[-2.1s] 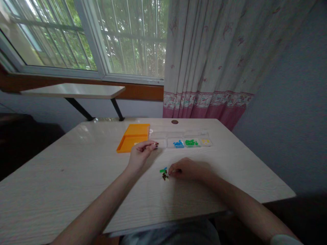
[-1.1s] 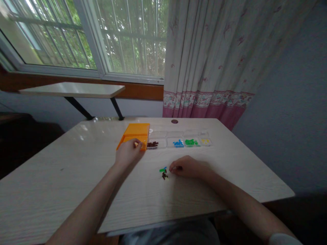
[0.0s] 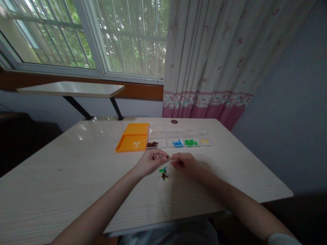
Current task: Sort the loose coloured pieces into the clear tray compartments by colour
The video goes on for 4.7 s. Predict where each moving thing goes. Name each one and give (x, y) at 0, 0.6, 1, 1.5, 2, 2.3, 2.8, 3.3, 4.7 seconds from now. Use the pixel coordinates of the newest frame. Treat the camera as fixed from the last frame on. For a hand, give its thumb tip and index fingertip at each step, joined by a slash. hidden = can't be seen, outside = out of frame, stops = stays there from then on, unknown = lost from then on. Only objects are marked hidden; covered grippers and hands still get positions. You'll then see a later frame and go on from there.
small brown piece: (168, 157) (157, 144) (157, 143) (155, 144) hidden hidden hidden hidden hidden
small brown piece: hidden hidden hidden (166, 170) (167, 166) (169, 158) (168, 158) (158, 144) (152, 141)
left hand: (167, 158)/(167, 158) (157, 146)/(157, 143) (157, 146)/(156, 143) (155, 145)/(154, 143) (154, 147)/(155, 147) (167, 162)/(167, 162) (167, 161)/(167, 161) (156, 147)/(157, 146) (151, 142)/(150, 142)
right hand: (173, 163)/(170, 161) (169, 173)/(165, 170) (169, 173)/(166, 171) (169, 172)/(166, 170) (170, 168)/(169, 167) (172, 160)/(171, 159) (171, 161)/(171, 160) (169, 169)/(164, 168) (170, 167)/(168, 168)

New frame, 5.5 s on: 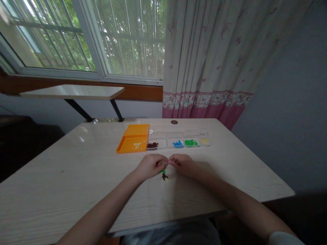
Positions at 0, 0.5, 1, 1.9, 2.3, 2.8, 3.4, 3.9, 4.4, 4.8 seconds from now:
small blue piece: (168, 161) (169, 161) (184, 143) (182, 143) (181, 140) hidden hidden hidden hidden hidden
small brown piece: hidden hidden hidden (163, 174) (164, 165) (168, 159) (169, 159) (162, 150) (157, 145) (157, 145)
left hand: (165, 164)/(168, 164) (166, 162)/(167, 163) (160, 173)/(165, 171) (159, 177)/(163, 176) (162, 168)/(165, 168) (167, 159)/(168, 160) (168, 160)/(168, 161) (160, 152)/(161, 151) (155, 148)/(156, 146) (155, 148)/(157, 147)
right hand: (170, 163)/(169, 163) (170, 163)/(170, 163) (186, 144)/(186, 143) (183, 144)/(183, 143) (183, 142)/(182, 141) (171, 162)/(171, 160) (172, 161)/(170, 159) (169, 173)/(171, 170) (171, 177)/(167, 177) (172, 175)/(169, 174)

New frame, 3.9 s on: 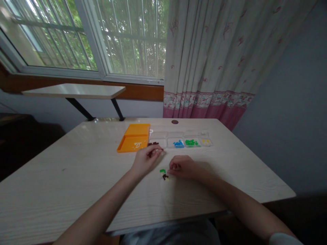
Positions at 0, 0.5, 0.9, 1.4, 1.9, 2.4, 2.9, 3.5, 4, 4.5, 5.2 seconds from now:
small brown piece: (162, 150) (158, 144) (158, 144) (154, 143) hidden hidden hidden hidden hidden hidden hidden
small white piece: (168, 179) (167, 177) (169, 173) (169, 173) (170, 172) (171, 159) (169, 160) (159, 146) (157, 145) (144, 140) (134, 143)
left hand: (160, 152)/(161, 151) (156, 148)/(157, 146) (155, 148)/(157, 146) (153, 145)/(153, 144) (152, 145)/(153, 144) (165, 163)/(168, 162) (167, 162)/(169, 160) (159, 149)/(159, 147) (156, 148)/(156, 146) (143, 140)/(142, 140) (132, 143)/(131, 142)
right hand: (169, 172)/(171, 170) (172, 176)/(168, 177) (173, 175)/(169, 174) (171, 175)/(170, 172) (172, 175)/(171, 173) (173, 159)/(172, 161) (170, 159)/(171, 163) (173, 171)/(169, 172) stops

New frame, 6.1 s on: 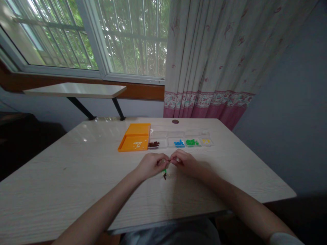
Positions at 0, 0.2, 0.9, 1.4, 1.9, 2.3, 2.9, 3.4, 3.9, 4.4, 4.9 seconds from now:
small brown piece: (170, 161) (166, 155) (161, 146) (160, 146) (148, 139) hidden hidden hidden hidden hidden hidden
small green piece: (166, 171) (166, 171) (171, 169) (171, 170) (172, 169) (171, 163) (170, 161) (170, 157) (170, 158) (183, 147) (183, 146)
left hand: (166, 163)/(167, 163) (163, 158)/(164, 158) (157, 150)/(158, 147) (156, 149)/(158, 147) (148, 141)/(146, 141) (155, 146)/(154, 147) (170, 163)/(169, 165) (168, 159)/(168, 159) (167, 161)/(167, 161) (160, 162)/(162, 162) (156, 173)/(164, 172)
right hand: (173, 162)/(171, 161) (173, 165)/(170, 165) (177, 169)/(171, 169) (176, 169)/(170, 169) (176, 169)/(171, 171) (176, 162)/(172, 164) (173, 162)/(172, 161) (174, 159)/(172, 156) (172, 162)/(171, 160) (184, 149)/(182, 148) (185, 147)/(182, 147)

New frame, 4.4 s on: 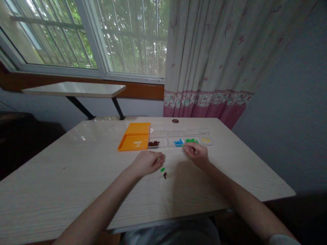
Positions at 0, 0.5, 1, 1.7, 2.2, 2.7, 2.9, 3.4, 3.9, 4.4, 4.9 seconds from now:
small green piece: (162, 169) (163, 170) (163, 169) (165, 162) (168, 162) (168, 160) (173, 154) (183, 145) (187, 141) (189, 140) hidden
small white piece: hidden hidden hidden hidden hidden hidden hidden (164, 171) (164, 168) (167, 159) (170, 159)
left hand: (160, 161)/(162, 162) (156, 172)/(164, 171) (158, 169)/(162, 168) (161, 164)/(164, 162) (164, 164)/(167, 162) (166, 162)/(167, 160) (165, 168)/(164, 165) (161, 173)/(161, 174) (162, 168)/(163, 172) (164, 159)/(164, 162) (169, 160)/(168, 163)
right hand: (184, 148)/(183, 147) (185, 147)/(182, 146) (186, 145)/(183, 144) (180, 151)/(178, 149) (170, 164)/(169, 161) (171, 162)/(170, 160) (175, 157)/(174, 154) (184, 147)/(183, 144) (188, 143)/(187, 140) (191, 141)/(190, 140) (174, 161)/(171, 161)

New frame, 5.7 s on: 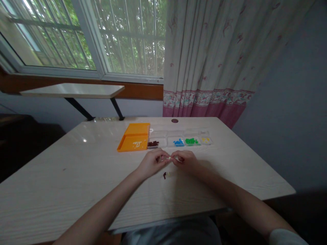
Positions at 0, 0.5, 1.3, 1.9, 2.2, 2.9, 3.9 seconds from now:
small white piece: (170, 157) (155, 144) (147, 141) (145, 142) hidden hidden hidden
small white piece: (169, 174) (167, 171) (170, 168) (169, 161) (171, 156) (170, 157) (160, 147)
left hand: (171, 160)/(169, 159) (155, 146)/(154, 145) (147, 142)/(145, 142) (145, 143)/(146, 142) (168, 160)/(169, 158) (169, 159)/(169, 159) (158, 151)/(159, 148)
right hand: (173, 159)/(172, 158) (169, 174)/(168, 171) (172, 169)/(169, 170) (172, 163)/(170, 164) (173, 157)/(172, 157) (172, 158)/(171, 159) (171, 175)/(166, 176)

